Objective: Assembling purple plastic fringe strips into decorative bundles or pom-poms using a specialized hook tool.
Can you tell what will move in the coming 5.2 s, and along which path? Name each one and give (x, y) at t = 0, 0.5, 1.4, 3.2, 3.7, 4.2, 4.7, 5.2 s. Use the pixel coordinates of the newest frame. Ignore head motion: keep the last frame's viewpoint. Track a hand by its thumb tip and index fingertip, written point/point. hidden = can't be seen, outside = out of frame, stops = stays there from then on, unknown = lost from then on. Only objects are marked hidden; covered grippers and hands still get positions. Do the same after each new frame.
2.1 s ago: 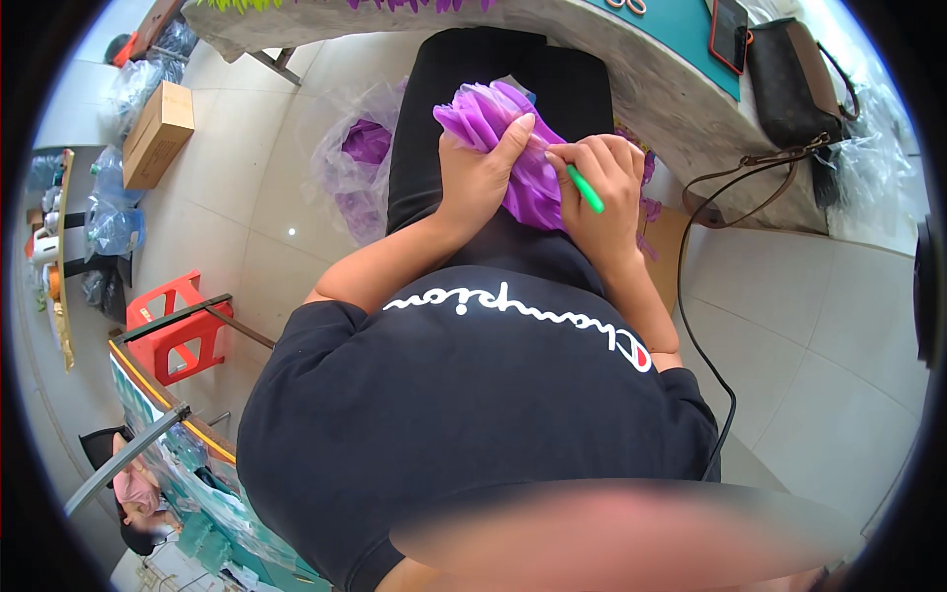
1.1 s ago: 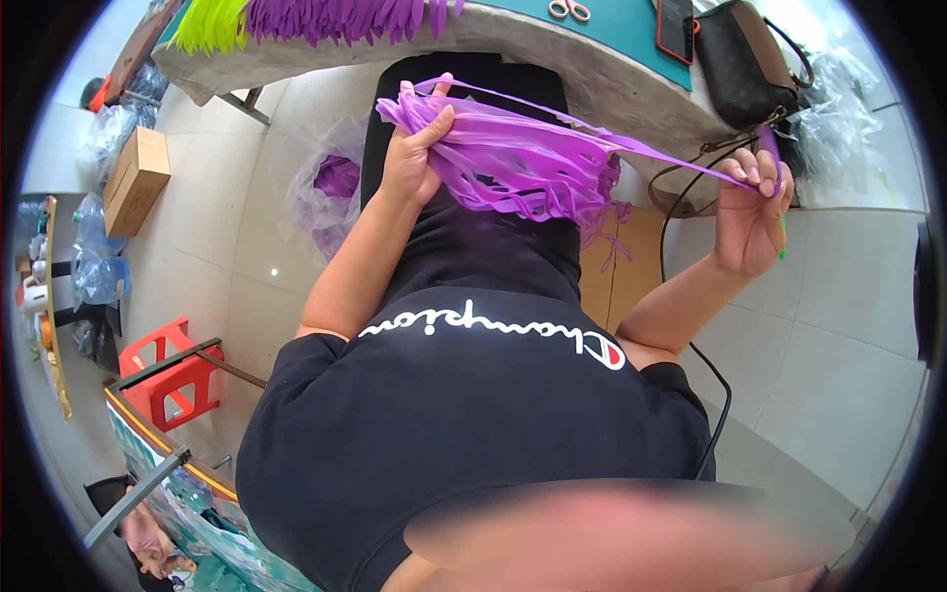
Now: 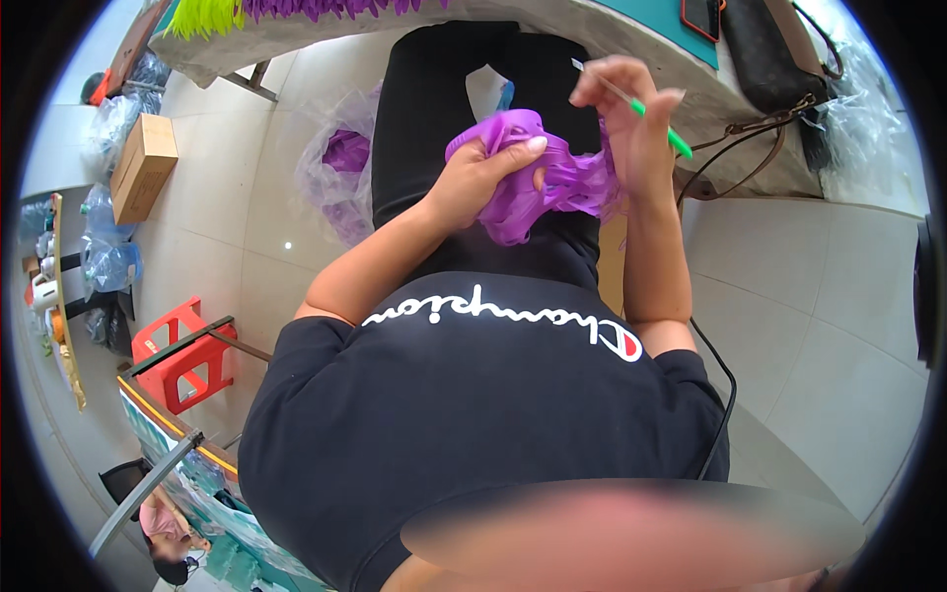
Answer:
green-handled hook tool: (645, 114) (636, 200) (616, 180) hidden hidden hidden hidden (665, 118)
bunched sheet of purple strips: (527, 175) (523, 177) (524, 175) (539, 158) (581, 174) (561, 162) (573, 173) (549, 165)
purple slotted strap: hidden hidden hidden (853, 96) (592, 9) (538, 5) (537, 14) hidden
left hand: (536, 141)/(547, 152) (538, 146)/(547, 175) (534, 156)/(530, 167) (477, 108)/(489, 102) (595, 145)/(579, 117) (566, 101)/(535, 88) (578, 142)/(580, 131) (543, 138)/(557, 124)
right hand: (621, 87)/(597, 78) (593, 185)/(584, 171) (551, 154)/(584, 156) unknown

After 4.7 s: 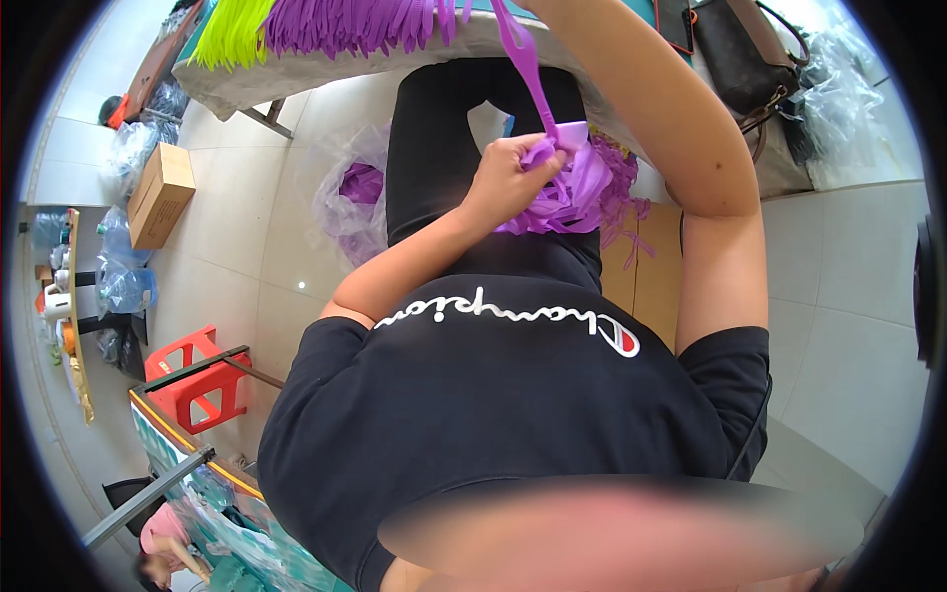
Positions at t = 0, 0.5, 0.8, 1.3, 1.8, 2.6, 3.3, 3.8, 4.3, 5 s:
green-handled hook tool: hidden (633, 121) (614, 163) (615, 167) (634, 155) (596, 82) hidden hidden hidden hidden
bunched sheet of purple strips: (562, 186) (536, 177) (520, 177) (523, 175) (533, 184) (510, 174) (498, 204) (464, 166) (489, 185) (507, 235)
purple slotted strap: hidden hidden hidden hidden (566, 118) (509, 74) outside outside hidden hidden
left hand: (564, 157)/(566, 148) (529, 153)/(542, 140) (522, 147)/(528, 133) (522, 148)/(528, 129) (529, 156)/(533, 138) (486, 126)/(505, 111) (457, 145)/(501, 155) (419, 131)/(467, 140) (443, 161)/(449, 148) (461, 193)/(461, 183)
right hand: outside (576, 101)/(568, 101) (571, 146)/(568, 148) (572, 149)/(571, 149) (592, 109)/(604, 106) (528, 51)/(533, 61) unknown

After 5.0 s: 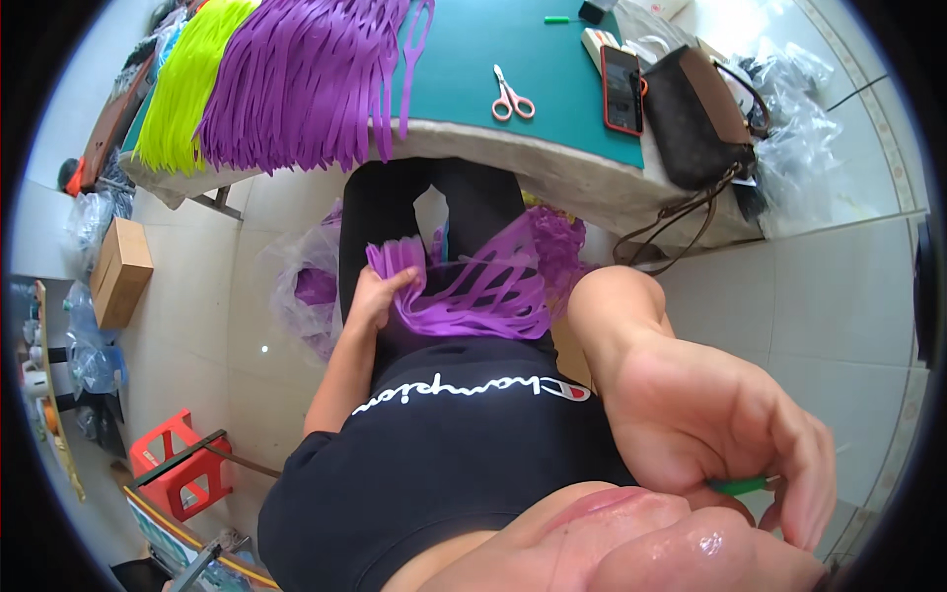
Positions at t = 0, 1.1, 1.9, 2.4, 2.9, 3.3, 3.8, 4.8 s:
green-handled hook tool: (740, 485) (631, 106) (469, 203) (462, 210) (457, 226) (458, 215) (460, 212) (455, 206)
bunched sheet of purple strips: (456, 299) (461, 267) (404, 234) (404, 239) (409, 245) (406, 242) (412, 245) (395, 243)
left hand: (413, 269)/(411, 259) (420, 243)/(420, 237) (405, 209)/(400, 201) (397, 216)/(397, 205) (405, 219)/(404, 219) (399, 230)/(385, 217) (383, 239)/(404, 238) (389, 225)/(394, 226)
right hand: (742, 553)/(763, 553) (616, 83)/(619, 89) (442, 203)/(442, 206) (427, 209)/(421, 202) (420, 227)/(422, 207) (424, 207)/(433, 186) (427, 197)/(436, 185) (436, 202)/(423, 203)

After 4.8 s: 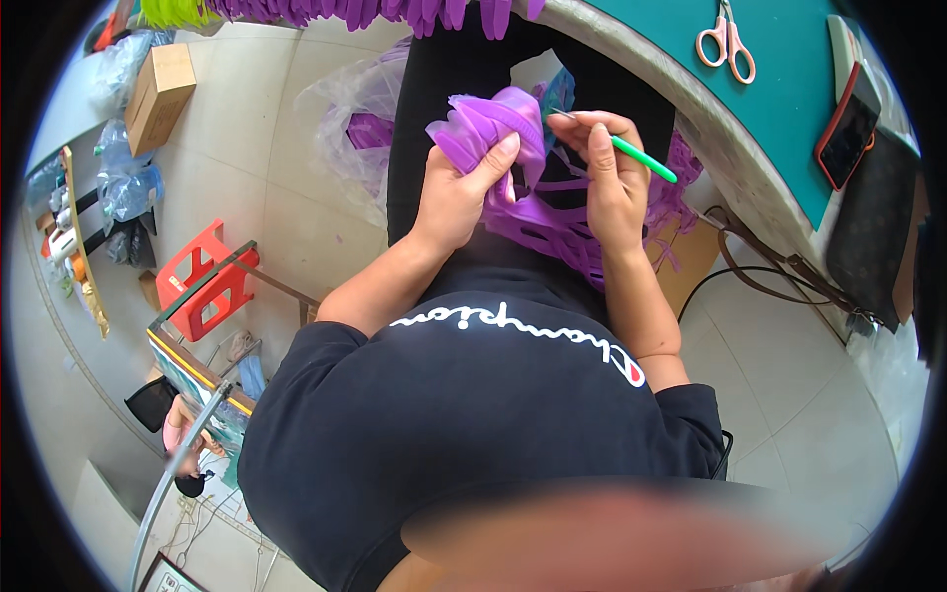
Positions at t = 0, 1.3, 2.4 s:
green-handled hook tool: (627, 149) (617, 195) (602, 240)
left hand: (513, 138)/(521, 136) (525, 149)/(514, 120) (533, 135)/(534, 129)
right hand: (602, 129)/(579, 115) (571, 162)/(567, 153) (563, 183)/(567, 172)

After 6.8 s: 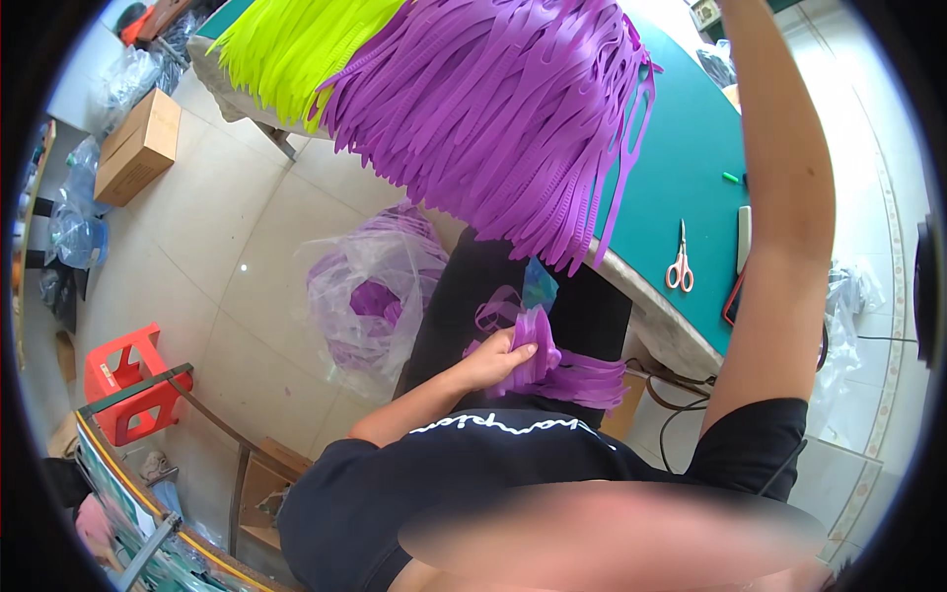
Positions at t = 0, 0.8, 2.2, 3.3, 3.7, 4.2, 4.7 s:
green-handled hook tool: hidden (621, 334) (623, 357) (592, 382) (611, 349) (692, 387) hidden
bunched sheet of purple strips: (545, 361) (529, 332) (537, 333) (541, 338) (541, 340) (544, 349) (499, 343)
purple slotted strap: hidden hidden hidden hidden hidden (633, 365) (662, 377)
left hand: (539, 346)/(552, 344) (557, 319)/(539, 282) (571, 338)/(552, 298) (567, 322)/(562, 320) (569, 332)/(563, 322) (541, 320)/(509, 257) (403, 277)/(349, 249)
right hand: outside (594, 327)/(586, 327) (604, 325)/(606, 324) (573, 356)/(581, 348) (590, 336)/(593, 336) (679, 378)/(685, 377) (798, 416)/(792, 420)

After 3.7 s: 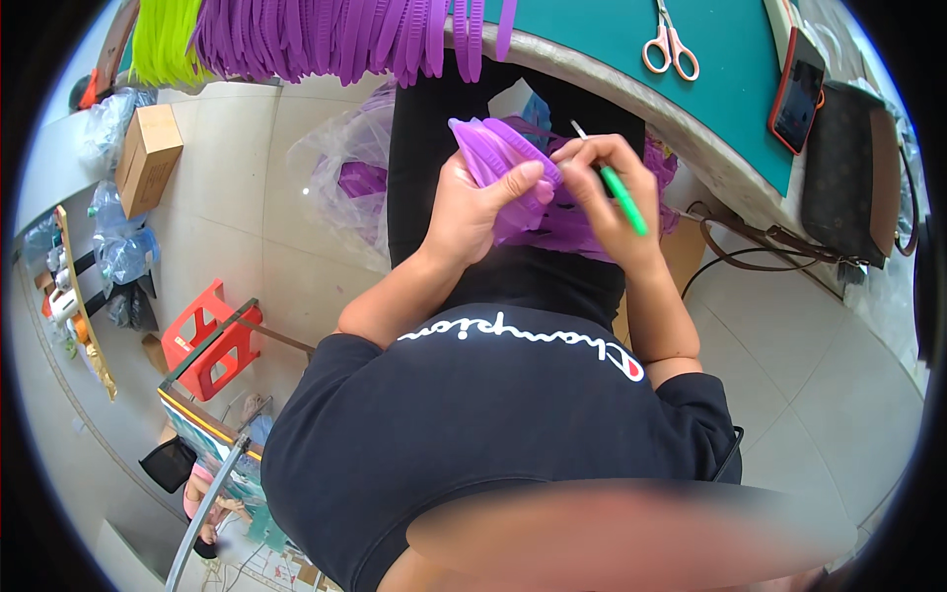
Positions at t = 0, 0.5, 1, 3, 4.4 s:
green-handled hook tool: (616, 186) (755, 261) hidden (809, 98) (810, 309)
bunched sheet of purple strips: (521, 184) (538, 196) (510, 195) (513, 206) (513, 206)
purple slotted strap: hidden (652, 212) (730, 231) (648, 92) (637, 113)
left hand: (536, 166)/(531, 154) (509, 156)/(444, 86) (362, 151)/(304, 146) (633, 166)/(624, 148) (590, 154)/(590, 129)
right hand: (575, 169)/(582, 167) (731, 241)/(744, 240) (897, 340)/(889, 342) (773, 64)/(752, 73) (824, 271)/(824, 263)

